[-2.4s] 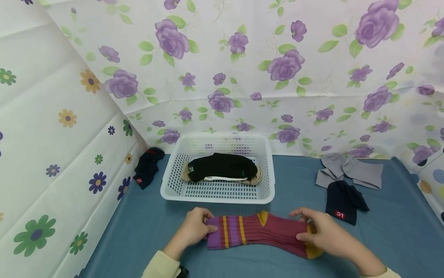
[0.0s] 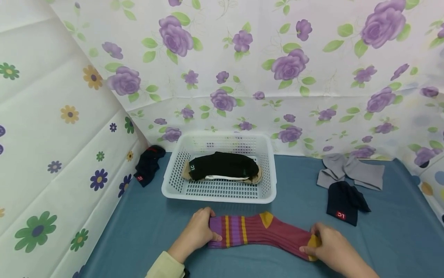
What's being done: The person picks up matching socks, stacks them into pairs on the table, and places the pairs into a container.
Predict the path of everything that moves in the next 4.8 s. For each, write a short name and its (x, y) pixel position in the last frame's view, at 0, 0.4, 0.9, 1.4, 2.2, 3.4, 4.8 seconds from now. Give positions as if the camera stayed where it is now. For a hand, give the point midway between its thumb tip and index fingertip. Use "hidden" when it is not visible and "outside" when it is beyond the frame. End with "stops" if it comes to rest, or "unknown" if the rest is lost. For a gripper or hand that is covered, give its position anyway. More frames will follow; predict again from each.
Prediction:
maroon and purple striped sock pair: (265, 232) (265, 231) (267, 232) (270, 227) (239, 174) (223, 160) (223, 160)
left hand: (216, 225) (217, 230) (223, 222) (224, 216) (197, 172) (188, 158) (194, 166)
right hand: (300, 239) (299, 243) (300, 241) (311, 240) (277, 177) (249, 158) (250, 167)

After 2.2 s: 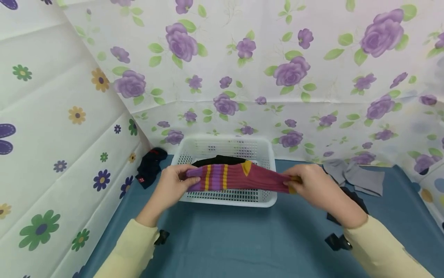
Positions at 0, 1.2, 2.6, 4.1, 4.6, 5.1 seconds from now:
maroon and purple striped sock pair: (241, 177) (224, 163) stops
left hand: (199, 174) (190, 160) (195, 169) (228, 206) (203, 198) (153, 158)
right hand: (279, 180) (251, 162) (251, 171) (287, 198) (294, 215) (292, 217)

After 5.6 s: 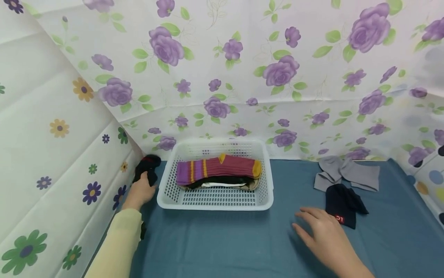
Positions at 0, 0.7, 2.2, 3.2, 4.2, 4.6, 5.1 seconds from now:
navy sock with red marks: (146, 168) (178, 214) (294, 216) (270, 215) (264, 240) stops
left hand: (150, 177) (173, 211) (248, 219) (235, 207) (234, 230) (235, 231) (236, 246)
right hand: (289, 219) (281, 226) (287, 207) (290, 209) (283, 232) (284, 229) (282, 243)

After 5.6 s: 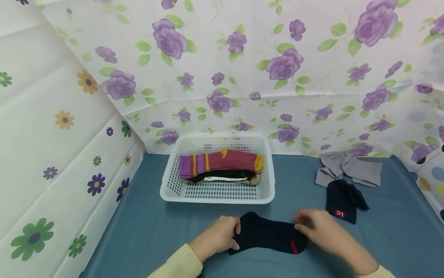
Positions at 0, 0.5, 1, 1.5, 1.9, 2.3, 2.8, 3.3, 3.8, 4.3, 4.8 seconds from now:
navy sock with red marks: (345, 199) (335, 195) (335, 204) (312, 200) (278, 205) (275, 205) (271, 203) (268, 207) (271, 202) (266, 199) (266, 196)
left hand: (235, 239) (236, 239) (236, 239) (245, 228) (265, 204) (264, 201) (261, 204) (250, 203) (243, 194) (232, 185) (233, 190)
right hand: (289, 222) (323, 189) (328, 206) (303, 198) (272, 207) (265, 200) (271, 208) (277, 205) (285, 197) (291, 193) (288, 194)

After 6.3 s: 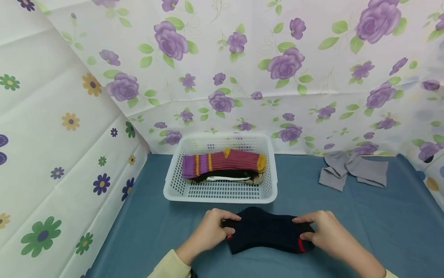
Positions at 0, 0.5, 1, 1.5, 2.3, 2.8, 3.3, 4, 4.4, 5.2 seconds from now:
navy sock with red marks: (265, 242) (265, 242) (265, 242) (265, 242) (266, 235) (266, 234) (267, 237) (268, 222) (260, 208) (254, 199)
navy sock with red marks: (268, 227) (267, 229) (266, 231) (266, 231) (266, 231) (266, 231) (267, 234) (267, 220) (260, 205) (255, 196)
left hand: (236, 222) (235, 223) (233, 225) (233, 220) (233, 224) (233, 226) (234, 231) (231, 213) (221, 191) (216, 184)
right hand: (292, 230) (291, 231) (290, 233) (289, 224) (286, 227) (285, 226) (289, 232) (297, 226) (291, 207) (292, 193)

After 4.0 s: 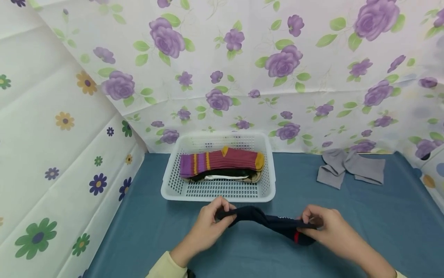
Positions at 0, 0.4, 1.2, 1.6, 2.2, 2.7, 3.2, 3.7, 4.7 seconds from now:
navy sock with red marks: (266, 222) (258, 207) (253, 199) (244, 188) (227, 155) (221, 155) (221, 157) (223, 158) (230, 159)
navy sock with red marks: (266, 219) (258, 204) (253, 195) (244, 184) (227, 151) (221, 152) (221, 154) (223, 155) (230, 156)
left hand: (229, 212) (219, 191) (213, 183) (207, 176) (196, 148) (195, 148) (196, 151) (198, 152) (215, 155)
right hand: (295, 224) (289, 206) (290, 191) (278, 182) (255, 153) (244, 152) (243, 154) (242, 155) (255, 153)

